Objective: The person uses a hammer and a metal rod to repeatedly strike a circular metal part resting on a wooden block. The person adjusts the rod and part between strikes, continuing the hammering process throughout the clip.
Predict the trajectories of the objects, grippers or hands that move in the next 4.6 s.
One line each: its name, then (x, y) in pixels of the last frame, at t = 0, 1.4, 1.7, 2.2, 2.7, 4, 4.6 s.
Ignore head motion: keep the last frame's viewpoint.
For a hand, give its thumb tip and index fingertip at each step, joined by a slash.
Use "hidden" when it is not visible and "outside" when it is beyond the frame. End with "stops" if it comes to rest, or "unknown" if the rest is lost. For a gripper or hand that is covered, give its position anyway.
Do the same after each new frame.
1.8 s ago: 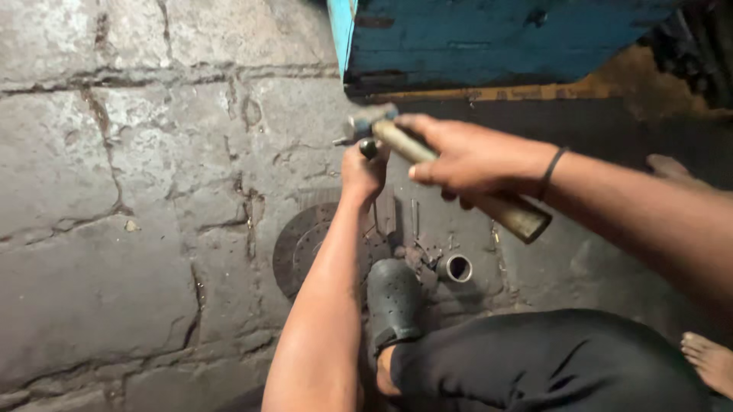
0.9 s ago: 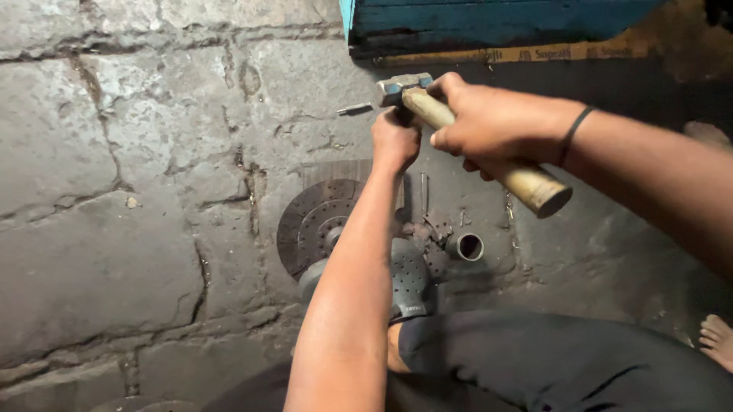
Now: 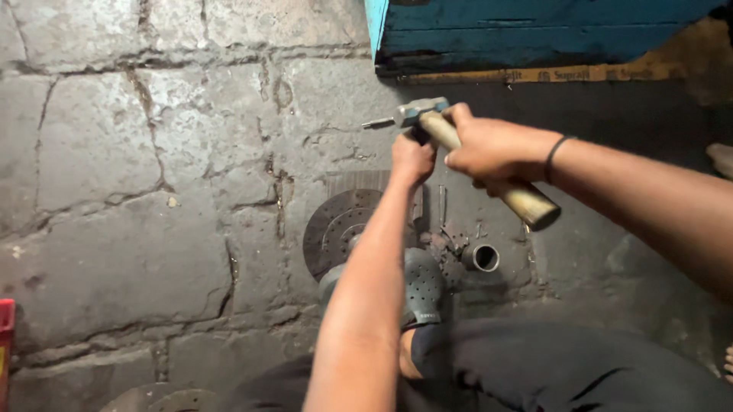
wooden-handled hammer: (464, 151) (470, 145) (512, 89) (473, 90) (514, 78) (588, 200) (543, 208)
green-handled screwdriver (metal rod): (415, 166) (413, 165) (408, 175) (408, 175) (410, 178) (374, 187) (360, 234)
left hand: (436, 132)/(424, 134) (431, 134)/(424, 140) (424, 138)/(417, 154) (427, 141)/(419, 154) (427, 145)/(420, 158) (364, 139)/(363, 157) (396, 225)/(392, 232)
right hand: (449, 157)/(448, 117) (445, 155)/(448, 127) (467, 40)/(477, 22) (450, 102)/(463, 47) (471, 32)/(496, 23) (557, 203)/(571, 137) (527, 228)/(536, 159)

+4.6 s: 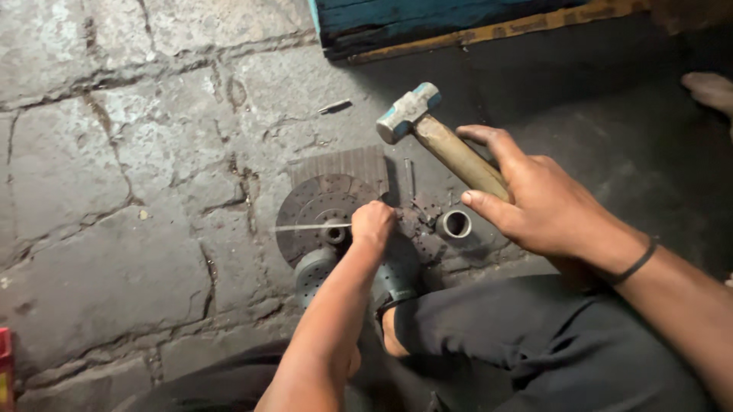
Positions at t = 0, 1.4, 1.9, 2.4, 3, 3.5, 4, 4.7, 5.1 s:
wooden-handled hammer: (475, 174) (472, 165) (468, 167) (468, 169) (486, 149) (458, 160) (490, 147) (527, 266) (534, 264)
green-handled screwdriver (metal rod): (349, 224) (350, 232) (366, 179) (362, 163) (405, 171) (407, 177) (418, 190) (434, 226) (434, 227)
left hand: (383, 211)/(380, 218) (394, 221)/(387, 214) (387, 158)/(377, 176) (383, 111)/(378, 131) (439, 139)/(414, 142) (429, 149)/(413, 165) (453, 165)/(436, 176) (482, 241)/(475, 229) (479, 241)/(474, 233)
right hand: (461, 196)/(463, 126) (457, 185)/(463, 125) (459, 190)/(464, 130) (453, 192)/(463, 136) (469, 169)/(487, 112) (441, 175)/(451, 121) (471, 155)/(484, 111) (503, 285)/(511, 275) (514, 268)/(521, 262)

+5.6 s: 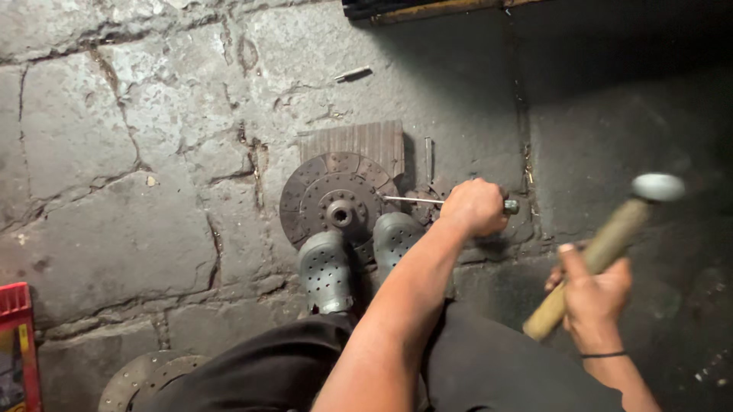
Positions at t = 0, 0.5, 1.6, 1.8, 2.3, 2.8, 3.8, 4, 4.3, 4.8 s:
wooden-handled hammer: (605, 250) (591, 242) (522, 260) (517, 269) (517, 260) (519, 258) (438, 156) (385, 151) (422, 209) (424, 214)
green-handled screwdriver (metal rod): (452, 203) (445, 193) (447, 189) (401, 131) (349, 144) (357, 159) (349, 159) (325, 158) (320, 156) (317, 149)
left hand: (499, 216)/(496, 209) (489, 204)/(487, 199) (491, 195)/(487, 189) (423, 103)/(424, 107) (346, 99)/(346, 115) (364, 118)/(365, 131) (351, 132)/(354, 148) (335, 136)/(332, 150) (304, 121)/(312, 143) (295, 125)/(305, 141)
right hand: (563, 249)/(582, 249) (544, 242)/(561, 244) (498, 283)/(505, 286) (493, 291)/(500, 292) (493, 286)/(498, 291) (498, 282)/(504, 281) (446, 191)/(461, 154) (425, 180)/(422, 135) (427, 237)/(439, 213) (421, 236)/(440, 224)

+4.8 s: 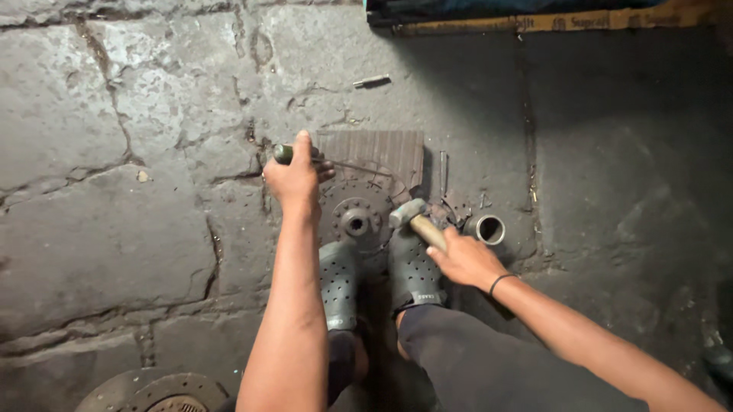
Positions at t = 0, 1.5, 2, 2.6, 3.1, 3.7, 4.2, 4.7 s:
wooden-handled hammer: (428, 231) (388, 264) (415, 241) (444, 226) (513, 260) (563, 237) (519, 168) (507, 144)
green-handled screwdriver (metal rod): (324, 161) (321, 155) (326, 157) (331, 144) (372, 170) (410, 160) (428, 157) (420, 156)
left hand: (303, 135)/(311, 153) (293, 124)/(304, 142) (296, 127)/(308, 147) (305, 121)/(315, 140) (372, 132)/(367, 152) (429, 119)/(413, 131) (450, 136)/(437, 139) (436, 131)/(421, 135)
right hand: (426, 253)/(444, 242) (396, 275)/(411, 254) (410, 255)/(432, 248) (441, 249)/(462, 245) (503, 246)/(500, 264) (532, 226)/(544, 234) (479, 159)/(510, 151) (464, 131)/(483, 125)

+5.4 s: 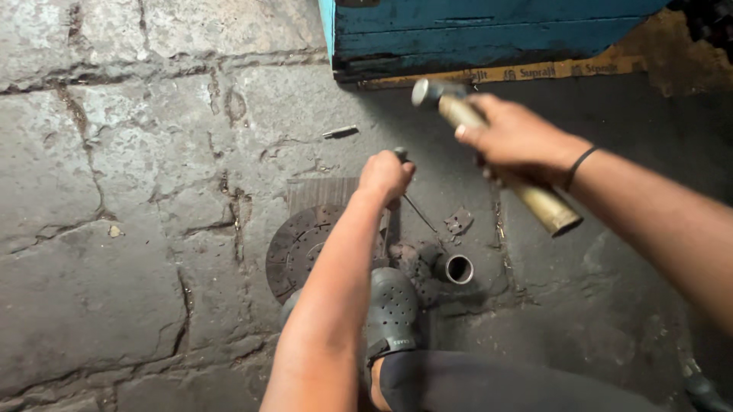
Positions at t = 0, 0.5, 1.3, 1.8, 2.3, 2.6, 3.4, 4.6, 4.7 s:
wooden-handled hammer: (487, 147) (483, 169) (458, 184) (480, 198) (507, 210) (531, 239) (527, 220) (557, 234) (588, 269)
green-handled screwdriver (metal rod): (392, 181) (403, 184) (400, 191) (404, 203) (383, 218) (353, 213) (387, 204) (399, 202) (394, 219)
left hand: (413, 164)/(396, 169) (426, 166)/(414, 166) (422, 174)/(405, 175) (427, 191)/(408, 188) (406, 200)/(395, 202) (363, 179)/(360, 193) (406, 176)/(390, 186) (422, 205)/(401, 203) (410, 228)/(396, 222)
right hand: (457, 133)/(465, 106) (447, 153)/(448, 140) (434, 168)/(434, 166) (447, 183)/(446, 170) (472, 194)/(473, 172) (503, 216)/(501, 205) (493, 206)/(490, 166) (538, 199)/(529, 179) (560, 224)/(549, 205)

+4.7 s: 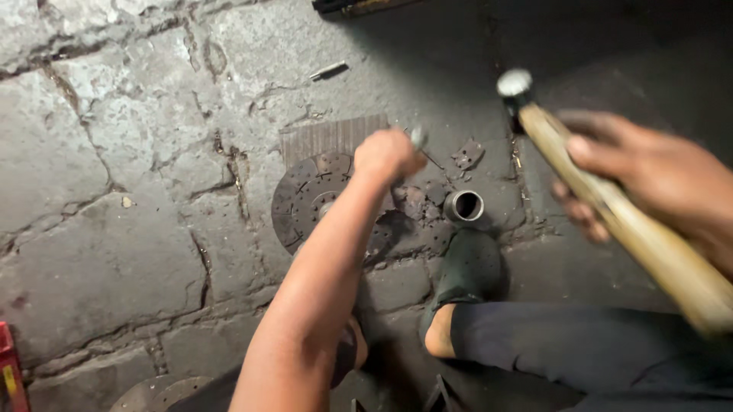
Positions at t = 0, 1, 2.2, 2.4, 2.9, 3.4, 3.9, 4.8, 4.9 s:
wooden-handled hammer: (601, 195) (641, 264) (628, 261) (624, 257) (584, 231) (393, 133) (415, 143) (395, 152) (388, 148)
green-handled screwdriver (metal rod): (395, 158) (363, 198) (397, 147) (391, 148) (358, 157) (361, 156) (359, 160) (385, 170) (382, 170)
left hand: (412, 166)/(399, 161) (408, 202)/(400, 194) (444, 119)/(411, 133) (413, 105)/(396, 126) (357, 116)/(354, 140) (354, 122)/(349, 138) (352, 121)/(349, 137) (398, 143)/(376, 138) (403, 143)/(387, 141)
right hand: (568, 144)/(561, 125) (622, 210)/(606, 171) (601, 214)/(591, 174) (600, 210)/(589, 170) (519, 212)/(528, 157) (347, 138)/(327, 74) (376, 148)/(366, 95) (349, 140)/(342, 101) (352, 142)/(347, 114)

